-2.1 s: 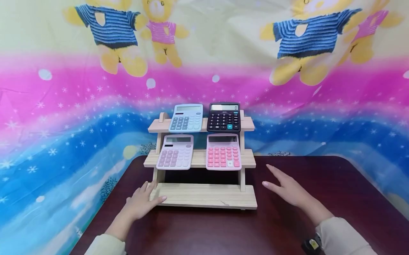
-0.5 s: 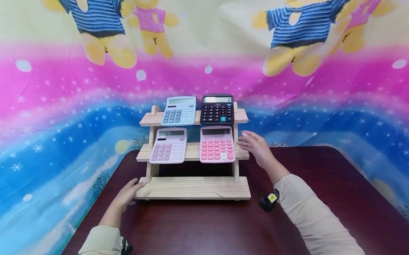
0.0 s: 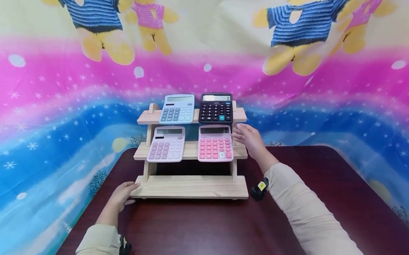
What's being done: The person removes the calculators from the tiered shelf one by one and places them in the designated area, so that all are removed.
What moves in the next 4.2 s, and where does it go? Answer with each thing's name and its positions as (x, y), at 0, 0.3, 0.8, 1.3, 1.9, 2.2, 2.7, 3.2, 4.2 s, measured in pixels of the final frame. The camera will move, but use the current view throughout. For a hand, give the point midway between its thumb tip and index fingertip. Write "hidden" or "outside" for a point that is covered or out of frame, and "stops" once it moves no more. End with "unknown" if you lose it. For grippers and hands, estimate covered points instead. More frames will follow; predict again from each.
black calculator: (216, 108) (216, 108) (216, 108) (216, 108) (216, 109) (216, 109) (215, 110) (219, 106) (241, 116)
right hand: (240, 124) (239, 120) (236, 116) (235, 115) (232, 116) (232, 117) (232, 117) (238, 115) (263, 126)

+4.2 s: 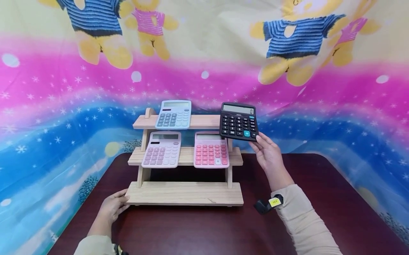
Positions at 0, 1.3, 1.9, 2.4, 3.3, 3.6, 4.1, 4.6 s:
black calculator: (238, 122) (269, 144) (269, 155) (265, 161) (260, 169) (259, 171) stops
right hand: (259, 133) (291, 159) (290, 168) (283, 171) (279, 177) (278, 179) stops

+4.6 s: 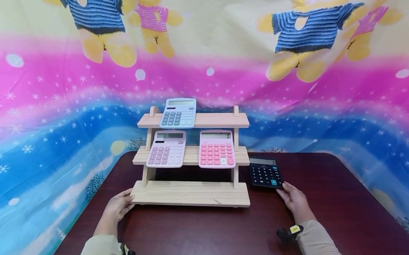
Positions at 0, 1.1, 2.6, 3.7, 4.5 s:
right hand: (287, 182) (288, 189) (273, 164) (242, 143) (221, 139)

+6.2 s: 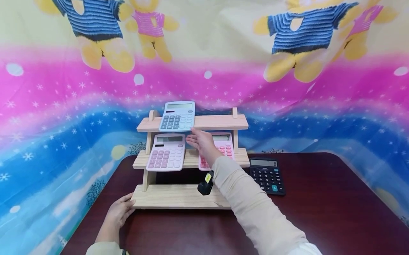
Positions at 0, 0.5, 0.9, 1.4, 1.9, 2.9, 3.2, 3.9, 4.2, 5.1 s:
light blue calculator: (178, 117) (178, 117) (178, 117) (178, 116) (181, 114) (197, 124) (206, 126) (230, 129) (238, 132) (264, 143)
right hand: (192, 129) (191, 127) (191, 127) (192, 126) (197, 126) (217, 136) (226, 139) (252, 144) (260, 146) (287, 161)

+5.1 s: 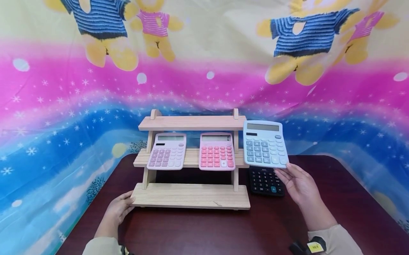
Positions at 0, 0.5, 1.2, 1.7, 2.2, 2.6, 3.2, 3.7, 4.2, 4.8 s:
light blue calculator: (265, 144) (278, 149) (287, 162) (295, 171) (303, 177) (305, 180) stops
right hand: (287, 162) (302, 170) (310, 181) (316, 188) (326, 193) (329, 194) (327, 196) (326, 197) (328, 193) (329, 194)

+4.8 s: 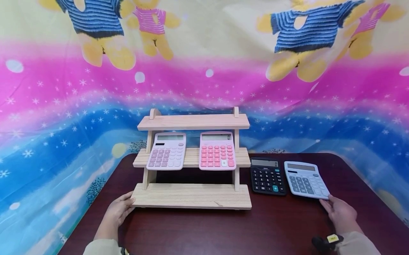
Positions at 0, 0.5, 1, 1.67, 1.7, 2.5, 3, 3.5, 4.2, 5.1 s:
right hand: (332, 193) (334, 200) (339, 200) (319, 186) (318, 186) (291, 179) (279, 179) (266, 181) (250, 174) (237, 168)

